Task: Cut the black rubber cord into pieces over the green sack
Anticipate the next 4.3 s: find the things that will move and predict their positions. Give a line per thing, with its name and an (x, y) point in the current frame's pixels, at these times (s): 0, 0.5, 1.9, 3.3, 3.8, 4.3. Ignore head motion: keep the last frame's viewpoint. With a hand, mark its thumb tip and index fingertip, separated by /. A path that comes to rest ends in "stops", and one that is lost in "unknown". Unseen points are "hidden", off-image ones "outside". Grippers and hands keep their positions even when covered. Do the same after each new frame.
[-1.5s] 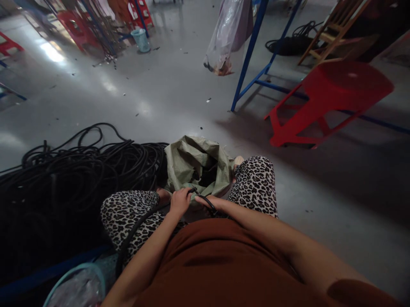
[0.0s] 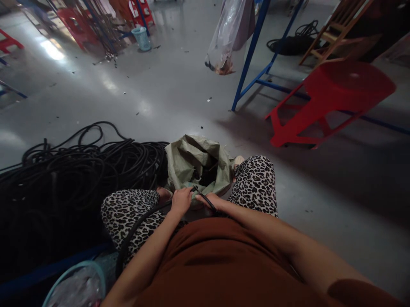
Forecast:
black rubber cord: (141, 220) (141, 220) (141, 220) (139, 222) (149, 208) (141, 212)
black-handled scissors: (204, 198) (205, 198) (207, 189) (203, 198) (202, 194) (202, 183)
left hand: (192, 193)/(193, 189) (191, 194)/(190, 190) (190, 194)/(190, 189) (188, 191)/(188, 187) (154, 213)/(151, 206) (136, 279)/(138, 281)
right hand: (196, 197)/(205, 207) (196, 197)/(205, 206) (202, 191)/(210, 196) (196, 198)/(202, 207) (196, 194)/(199, 204) (202, 179)/(197, 192)

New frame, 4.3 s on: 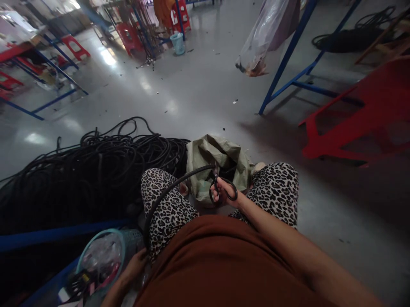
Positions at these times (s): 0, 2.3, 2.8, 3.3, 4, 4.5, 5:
black rubber cord: (160, 197) (138, 128) (161, 184) (156, 192) (173, 206) stops
black-handled scissors: (218, 181) (232, 170) (227, 177) (225, 181) (219, 189) stops
left hand: (150, 252)/(151, 255) (86, 183)/(86, 171) (123, 231)/(125, 234) (204, 172)/(206, 162) (204, 182)/(203, 178) stops
right hand: (218, 177)/(212, 189) (230, 169)/(224, 176) (221, 176)/(221, 182) (219, 181)/(223, 187) (214, 193)/(219, 198) (212, 194)/(218, 201) (213, 193)/(217, 200)

